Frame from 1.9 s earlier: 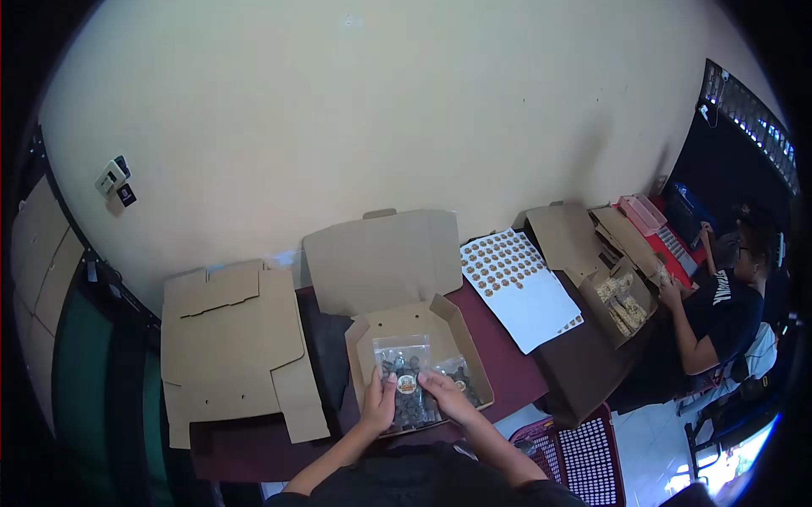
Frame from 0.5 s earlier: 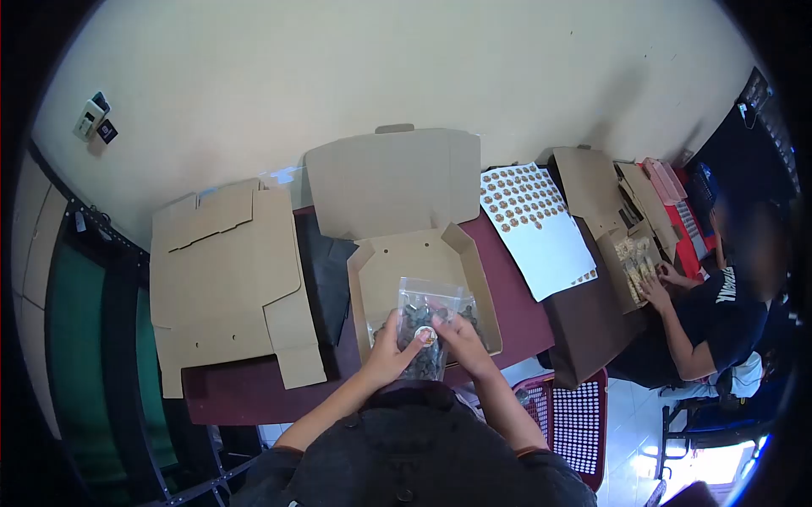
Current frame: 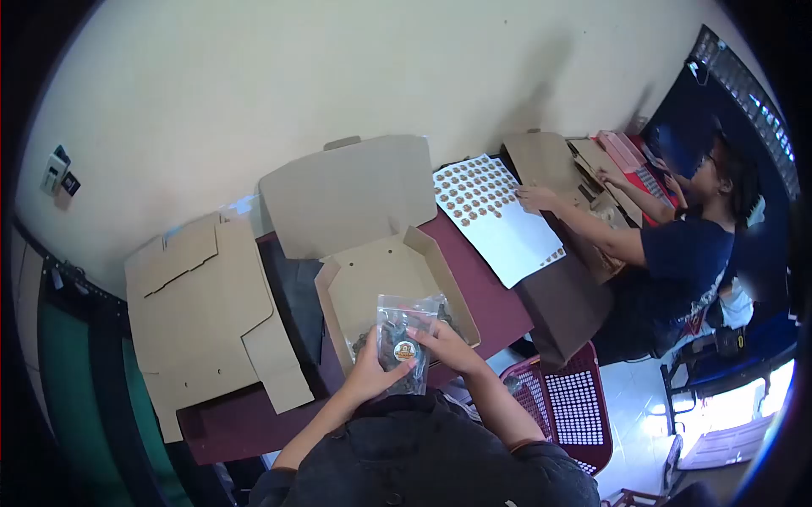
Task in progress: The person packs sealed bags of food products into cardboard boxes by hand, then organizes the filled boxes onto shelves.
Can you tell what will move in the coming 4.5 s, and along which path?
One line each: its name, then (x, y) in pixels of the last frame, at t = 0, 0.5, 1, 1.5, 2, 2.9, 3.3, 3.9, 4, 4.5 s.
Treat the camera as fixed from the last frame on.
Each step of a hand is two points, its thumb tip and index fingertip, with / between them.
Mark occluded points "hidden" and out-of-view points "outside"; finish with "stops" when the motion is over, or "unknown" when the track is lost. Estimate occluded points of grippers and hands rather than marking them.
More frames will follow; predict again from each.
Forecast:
clear zip bag of dark snacks: (403, 346) (420, 374) (412, 368) (391, 338) (396, 362) (383, 339) (381, 333) (396, 362) (397, 364) (394, 334)
left hand: (411, 362)/(393, 324) (411, 364)/(401, 339) (389, 343)/(393, 341) (390, 342)/(385, 323) (380, 347)/(396, 345) (375, 334)/(364, 309) (384, 341)/(374, 328) (376, 344)/(387, 339) (374, 345)/(386, 341) (395, 347)/(390, 328)
right hand: (406, 339)/(401, 313) (431, 341)/(421, 347) (432, 350)/(420, 345) (391, 339)/(395, 315) (405, 346)/(388, 342) (388, 318)/(383, 301) (380, 324)/(388, 301) (402, 336)/(390, 331) (405, 336)/(390, 332) (418, 307)/(400, 297)

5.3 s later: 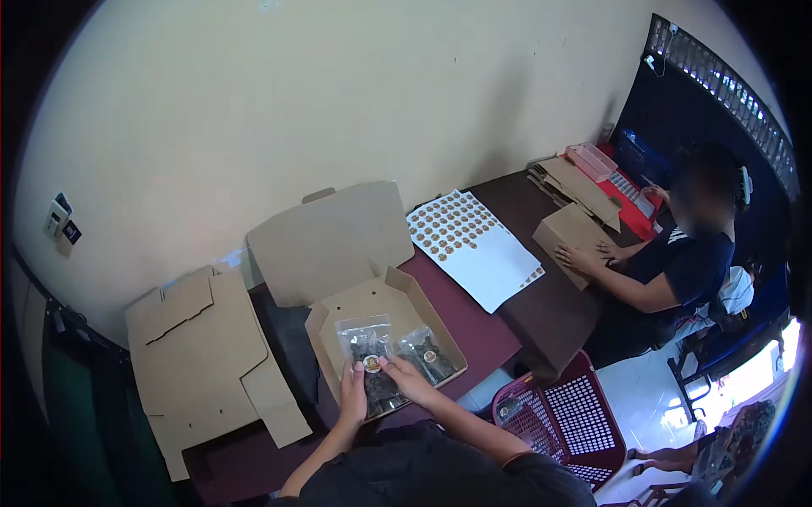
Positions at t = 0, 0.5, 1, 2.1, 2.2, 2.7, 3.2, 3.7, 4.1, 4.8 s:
clear zip bag of dark snacks: (370, 360) (363, 365) (368, 369) (392, 377) (388, 382) (395, 373) (358, 335) (349, 339) stops
left hand: (359, 363)/(363, 355) (353, 363)/(359, 361) (346, 363)/(358, 365) (395, 393)/(381, 367) (388, 384)/(379, 365) (359, 367)/(367, 355) (349, 349)/(340, 334) (357, 356)/(347, 346) (353, 348)/(352, 334) (476, 399)/(479, 376)
right hand: (381, 360)/(370, 362) (371, 365)/(362, 363) (376, 366)/(366, 371) (396, 357)/(390, 355) (393, 364)/(389, 362) (404, 349)/(397, 355) (375, 336)/(377, 321) (368, 342)/(361, 327) (376, 348)/(374, 330) (541, 403)/(551, 392)

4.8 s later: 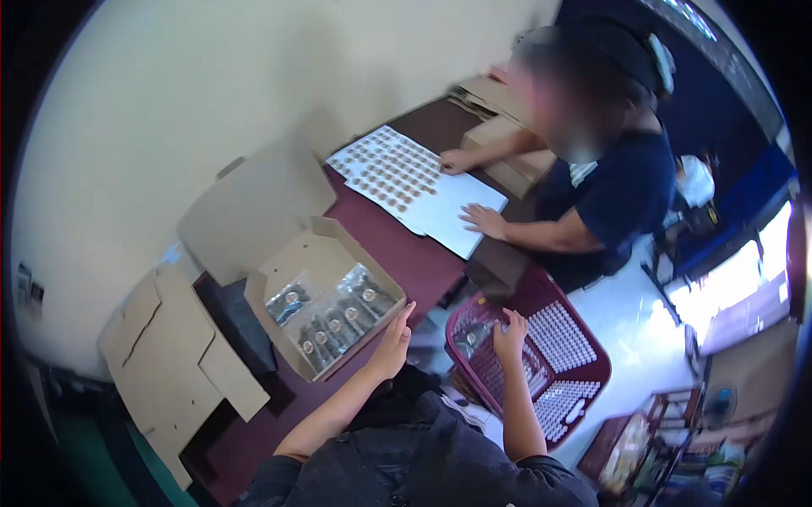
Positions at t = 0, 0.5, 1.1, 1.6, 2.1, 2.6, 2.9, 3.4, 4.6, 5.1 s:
clear zip bag of dark snacks: (475, 336) (475, 336) (475, 336) (467, 339) (503, 349) (578, 326) (516, 313) (344, 355) (295, 293) (293, 307)
left hand: (410, 330)/(412, 305) (491, 368)/(503, 345) (476, 354)/(466, 349) (461, 342)/(449, 334) (493, 354)/(484, 352) (548, 307)/(548, 308) (457, 284)/(463, 279) (353, 369)/(345, 348) (287, 302)/(290, 296) (280, 312)/(285, 305)
right hand: (497, 324)/(505, 311) (526, 400)/(528, 399) (506, 377)/(505, 376) (472, 353)/(471, 353) (503, 356)/(499, 355) (583, 339)/(581, 333) (536, 329)/(536, 314) (353, 352)/(351, 338) (294, 293)/(298, 299) (303, 295)/(298, 305)

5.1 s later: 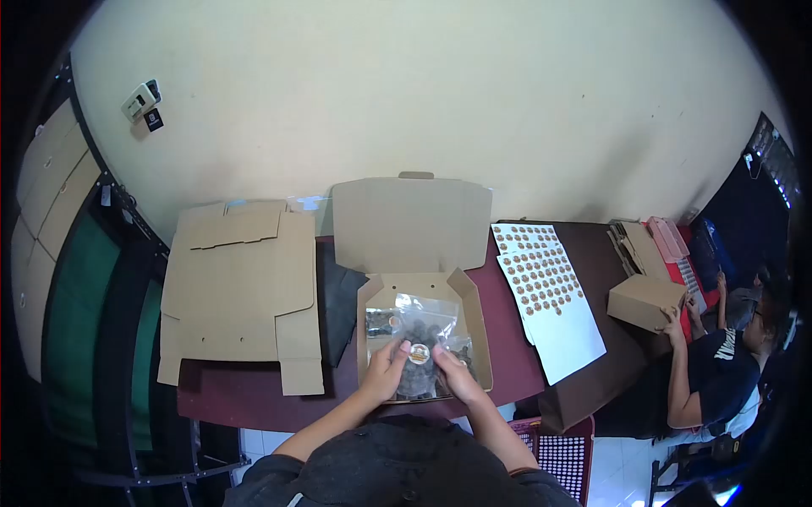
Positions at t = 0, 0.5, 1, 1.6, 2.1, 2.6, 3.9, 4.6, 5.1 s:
clear zip bag of dark snacks: (420, 349) (428, 351) (433, 359) (434, 364) (437, 365) (437, 367) (431, 355) (427, 369) (428, 391)
left hand: (408, 346)/(409, 339) (429, 370)/(419, 335) (432, 380)/(423, 339) (429, 381)/(426, 344) (433, 382)/(428, 344) (434, 386)/(429, 348) (415, 354)/(407, 324) (423, 362)/(427, 358) (417, 380)/(433, 379)
right hand: (436, 345)/(419, 346) (444, 338)/(422, 344) (433, 357)/(427, 351) (442, 349)/(432, 347) (440, 360)/(432, 352) (439, 360)/(433, 347) (453, 347)/(446, 330) (435, 358)/(436, 357) (452, 376)/(444, 378)

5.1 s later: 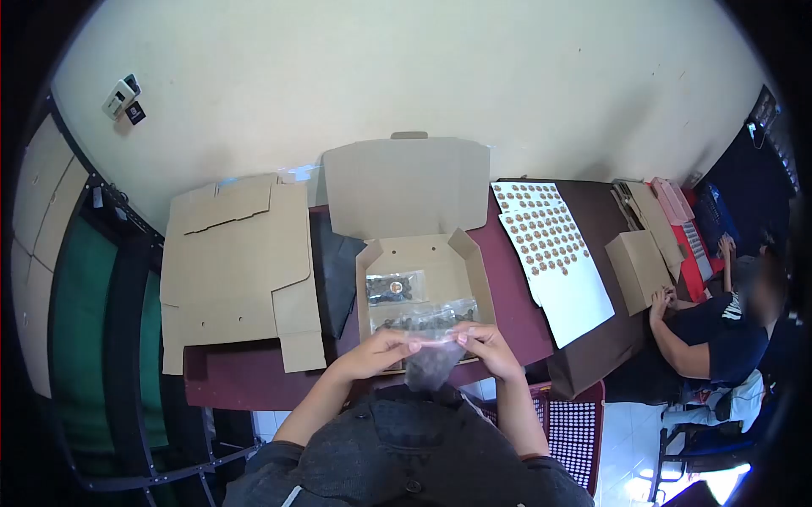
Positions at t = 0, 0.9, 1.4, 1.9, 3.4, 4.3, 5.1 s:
clear zip bag of dark snacks: (431, 359) (437, 341) (430, 325) (427, 338) (419, 323) (430, 289) (438, 278)
left hand: (418, 347)/(436, 346) (413, 333)/(421, 308) (434, 343)/(426, 319) (416, 330)/(424, 328) (415, 323)/(418, 316) (414, 300)/(403, 283) (403, 298)/(401, 277)
right hand: (456, 341)/(448, 344) (462, 329)/(451, 323) (435, 330)/(440, 315) (439, 328)/(433, 324) (427, 331)/(425, 323) (457, 274)/(454, 276) (457, 274)/(464, 263)

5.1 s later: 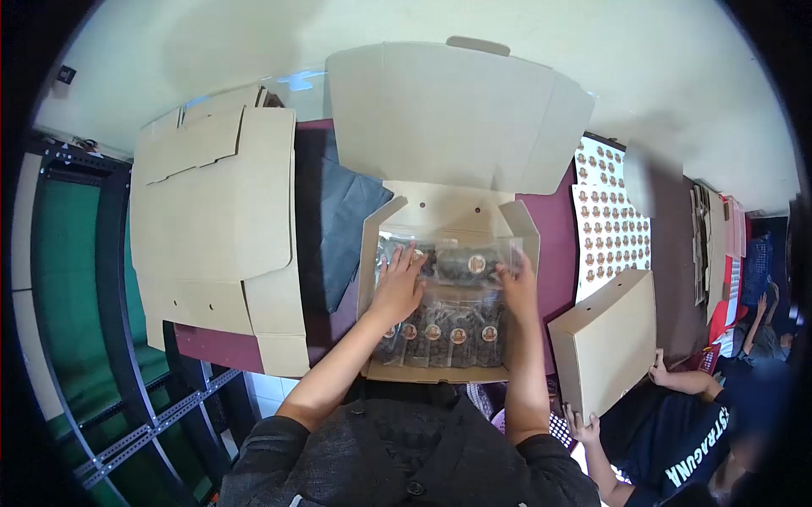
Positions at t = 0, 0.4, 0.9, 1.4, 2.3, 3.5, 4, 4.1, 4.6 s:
cardboard box with sticker seal: (605, 345) (605, 345) (616, 341) (607, 311) (598, 298) (75, 394) hidden hidden hidden
left hand: (421, 284)/(424, 254) (419, 285)/(425, 270) (492, 377)/(503, 377) (550, 374)/(550, 357) (568, 360)/(558, 340) outside/(160, 487) unknown
right hand: (500, 266)/(513, 248) (477, 282)/(491, 265) (601, 406)/(612, 401) (561, 401)/(585, 397) (627, 366)/(634, 368) unknown

